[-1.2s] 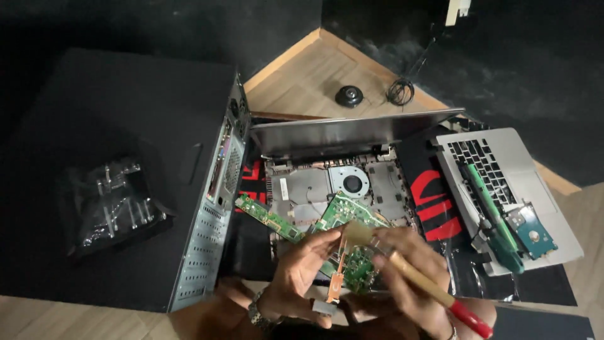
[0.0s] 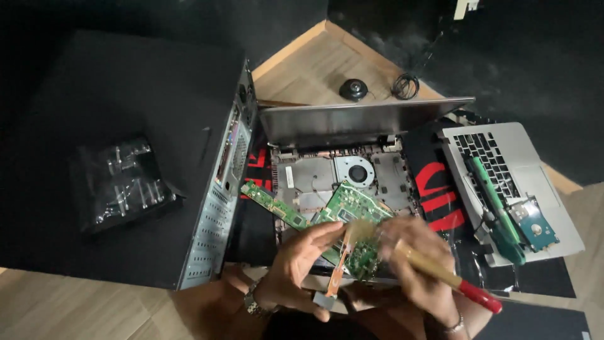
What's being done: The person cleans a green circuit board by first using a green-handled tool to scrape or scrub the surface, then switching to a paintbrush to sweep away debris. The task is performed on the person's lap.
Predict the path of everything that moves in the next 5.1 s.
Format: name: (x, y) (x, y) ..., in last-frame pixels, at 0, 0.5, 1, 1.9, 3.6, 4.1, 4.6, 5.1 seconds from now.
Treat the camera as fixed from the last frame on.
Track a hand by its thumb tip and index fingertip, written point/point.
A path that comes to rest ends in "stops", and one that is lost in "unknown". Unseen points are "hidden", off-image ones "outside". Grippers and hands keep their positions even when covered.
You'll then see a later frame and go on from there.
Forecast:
wooden paintbrush with red tip: (425, 264) (418, 276) (425, 283) (424, 256) (426, 289) (420, 278) (419, 269) (453, 249)
copper laptop heatsink: (337, 272) (333, 264) (350, 272) (338, 265) (343, 271) (339, 264) (337, 268) (342, 250)
left hand: (323, 323)/(336, 226) (317, 309)/(333, 224) (344, 309)/(356, 226) (331, 305)/(341, 223) (336, 312)/(347, 220) (334, 301)/(346, 215) (327, 307)/(341, 216) (337, 293)/(341, 211)
right hand: (388, 270)/(378, 267) (404, 267)/(411, 259) (385, 288)/(372, 272) (382, 246)/(387, 227) (381, 286)/(374, 266) (377, 279)/(368, 262) (377, 269)/(369, 254) (415, 244)/(400, 240)

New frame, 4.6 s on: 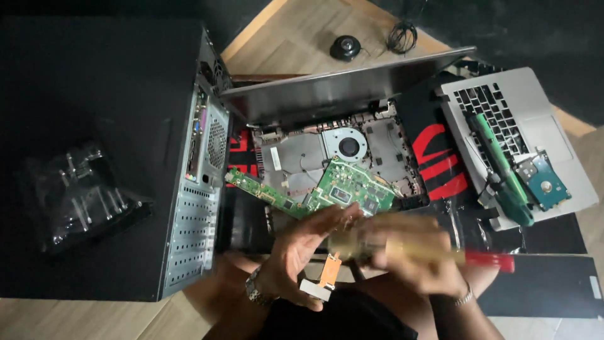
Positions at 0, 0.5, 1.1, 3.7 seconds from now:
wooden paintbrush with red tip: (422, 253) (459, 231) (429, 232) (434, 260)
copper laptop heatsink: (331, 263) (334, 245) (369, 255) (347, 277)
left hand: (323, 307)/(332, 205) (332, 294)/(331, 201) (344, 285)/(349, 217) (341, 328)/(351, 208)
right hand: (376, 257)/(367, 240) (416, 228)/(400, 223) (406, 230)/(399, 229) (396, 244)/(396, 223)

